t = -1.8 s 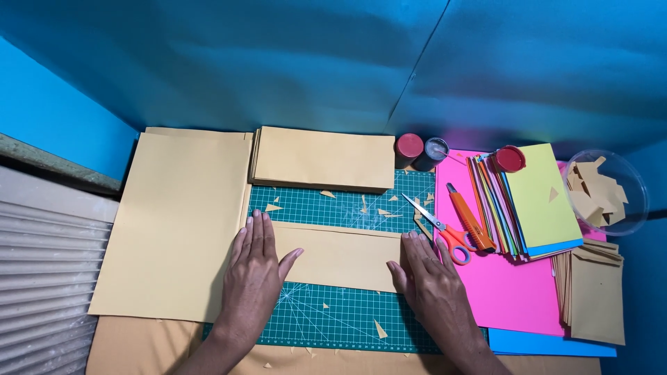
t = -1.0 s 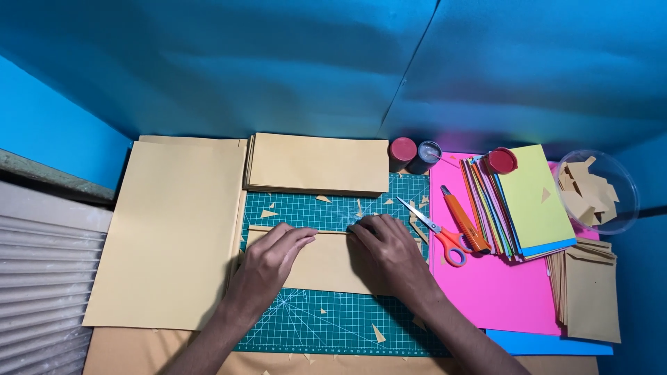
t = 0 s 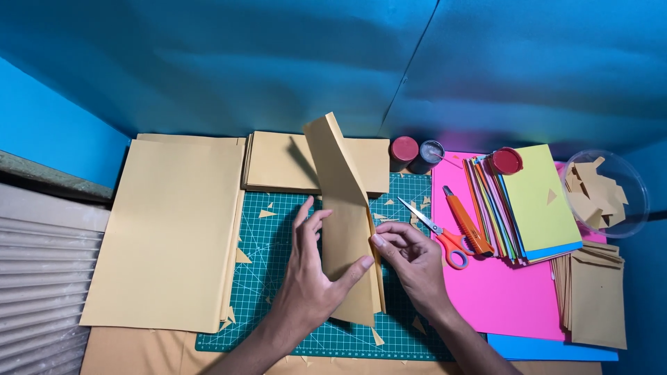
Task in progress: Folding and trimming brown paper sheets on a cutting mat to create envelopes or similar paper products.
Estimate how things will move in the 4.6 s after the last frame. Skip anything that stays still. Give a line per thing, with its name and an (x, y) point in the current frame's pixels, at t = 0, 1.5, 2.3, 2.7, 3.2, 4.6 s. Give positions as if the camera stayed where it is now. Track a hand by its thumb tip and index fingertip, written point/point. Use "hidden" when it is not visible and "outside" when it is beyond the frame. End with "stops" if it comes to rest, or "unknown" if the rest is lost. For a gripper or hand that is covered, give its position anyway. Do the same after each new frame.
folded brown paper sheet: (344, 221) (322, 235) (332, 251) (340, 275) (332, 272) (331, 273)
left hand: (369, 261)/(329, 210) (347, 258)/(328, 232) (338, 282)/(323, 265) (353, 249)/(355, 246) (340, 242)/(342, 239) (340, 246)/(343, 243)
right hand: (377, 242)/(374, 230) (370, 246)/(364, 229) (371, 252)/(362, 234) (371, 254)/(363, 249) (378, 242)/(372, 243) (386, 246)/(379, 243)

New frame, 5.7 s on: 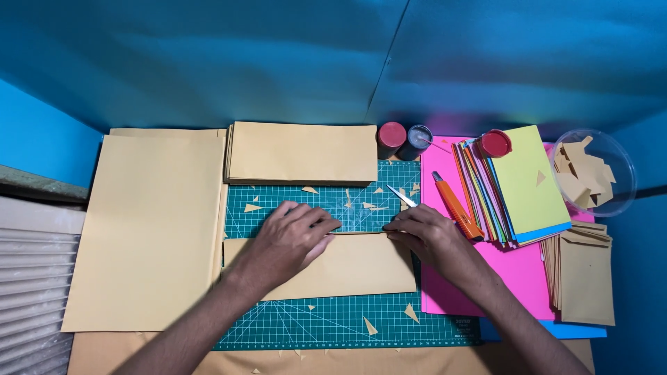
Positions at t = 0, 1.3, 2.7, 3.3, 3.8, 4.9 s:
left hand: (332, 240)/(334, 231) (324, 250)/(353, 235) (302, 240)/(314, 232) (265, 246)/(270, 226) (250, 240)/(260, 232) (334, 276)/(332, 231)
right hand: (394, 237)/(386, 230) (419, 258)/(404, 237) (350, 248)/(336, 238) (355, 255)/(335, 232) (354, 255)/(334, 232) (353, 265)/(334, 236)

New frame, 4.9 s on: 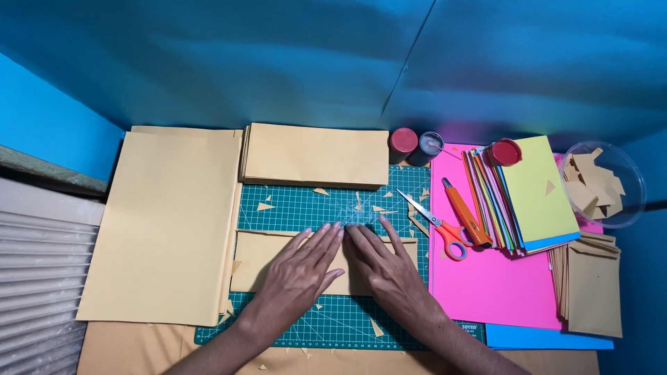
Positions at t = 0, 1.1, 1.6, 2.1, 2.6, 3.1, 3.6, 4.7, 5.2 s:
folded brown paper sheet: (325, 264) (325, 264) (322, 264) (335, 265) (326, 261) (329, 262) (332, 258) stops
left hand: (342, 276)/(342, 232) (318, 276)/(300, 226) (300, 273)/(252, 225) (297, 271)/(261, 220) (341, 235)/(339, 232) (345, 235)/(346, 229) (352, 255)/(349, 235) (335, 271)/(358, 263) (330, 264)/(355, 245)
right hand: (360, 266)/(344, 236) (375, 265)/(346, 236) (396, 272)/(375, 236) (422, 278)/(407, 239) (400, 238)/(391, 219) (394, 236)/(391, 213) (373, 237)/(361, 234) (378, 240)/(372, 231) (368, 249)/(363, 243)

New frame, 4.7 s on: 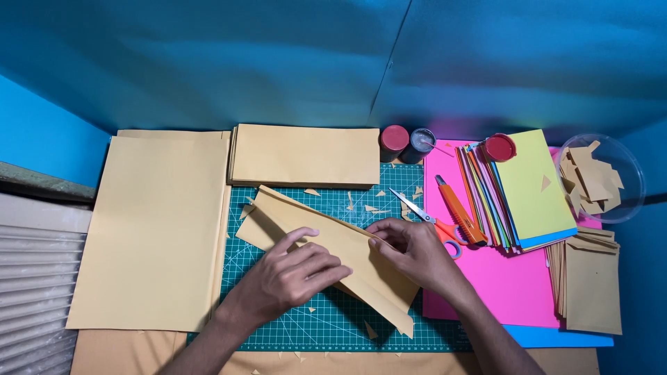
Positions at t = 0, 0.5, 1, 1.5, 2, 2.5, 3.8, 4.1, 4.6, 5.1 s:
left hand: (328, 275)/(350, 267) (323, 268)/(347, 248) (343, 257)/(342, 250) (348, 247)/(346, 241) (294, 232)/(298, 230) (270, 226)/(278, 221) (307, 253)/(345, 224) (304, 260)/(346, 229) (318, 265)/(316, 220) (335, 272)/(324, 223)
right hand: (371, 242)/(365, 233) (361, 252)/(355, 246) (362, 244)/(356, 257) (369, 263)/(363, 243) (380, 249)/(374, 242) (406, 233)/(402, 225) (402, 226)/(405, 206) (346, 264)/(345, 221) (357, 267)/(360, 222) (343, 269)/(345, 224)

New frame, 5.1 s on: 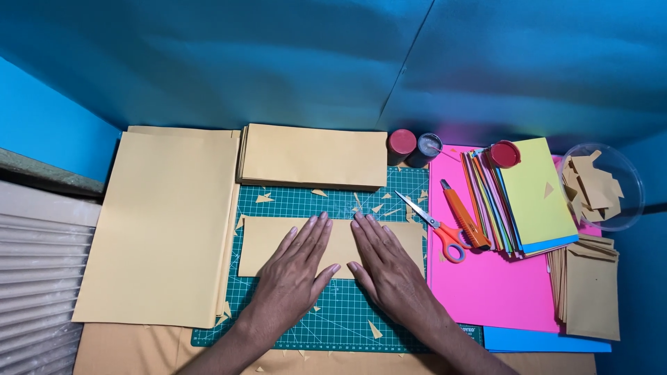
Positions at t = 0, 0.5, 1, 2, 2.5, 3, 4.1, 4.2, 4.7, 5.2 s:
folded brown paper sheet: (333, 248) (330, 249) (332, 250) (328, 249) (333, 249) (335, 250) (333, 249) (332, 247) (332, 249) (346, 216)
left hand: (341, 271)/(331, 222) (296, 257)/(266, 214) (313, 275)/(295, 222) (238, 280)/(257, 223) (346, 267)/(344, 221) (320, 274)/(307, 217) (259, 278)/(246, 204) (256, 278)/(248, 213) (262, 264)/(253, 188) (326, 208)/(306, 180)
right hand: (349, 268)/(352, 223) (372, 270)/(386, 225) (373, 275)/(385, 225) (398, 278)/(399, 231) (347, 277)/(354, 227) (377, 272)/(391, 227) (378, 279)/(373, 231) (355, 274)/(353, 228) (330, 245)/(332, 228) (357, 221)/(364, 193)

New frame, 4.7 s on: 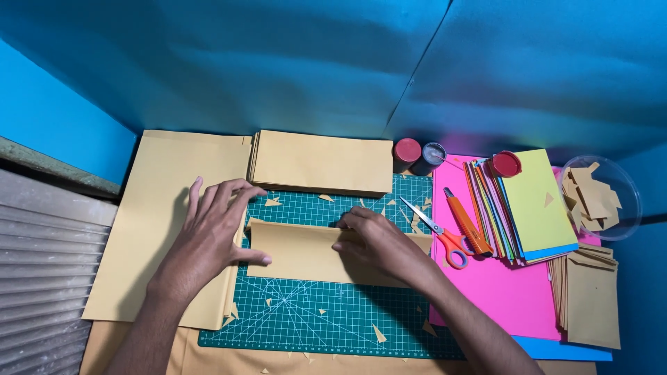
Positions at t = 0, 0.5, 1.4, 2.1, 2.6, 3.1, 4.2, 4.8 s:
folded brown paper sheet: (339, 253) (354, 221) (361, 246) (373, 268) (372, 269) (366, 268) (359, 267) (357, 270)
left hand: (271, 267)/(264, 192) (335, 212)/(316, 185) (341, 222)/(334, 209) (353, 239)/(351, 234) (355, 240)/(352, 232) (355, 241)/(347, 216) stops
right hand: (337, 249)/(339, 232) (365, 226)/(371, 199) (380, 215)/(376, 207) (399, 203)/(390, 193) (401, 208)/(394, 203) (390, 212)/(384, 204) (382, 218)/(382, 209) (385, 215)/(379, 213)

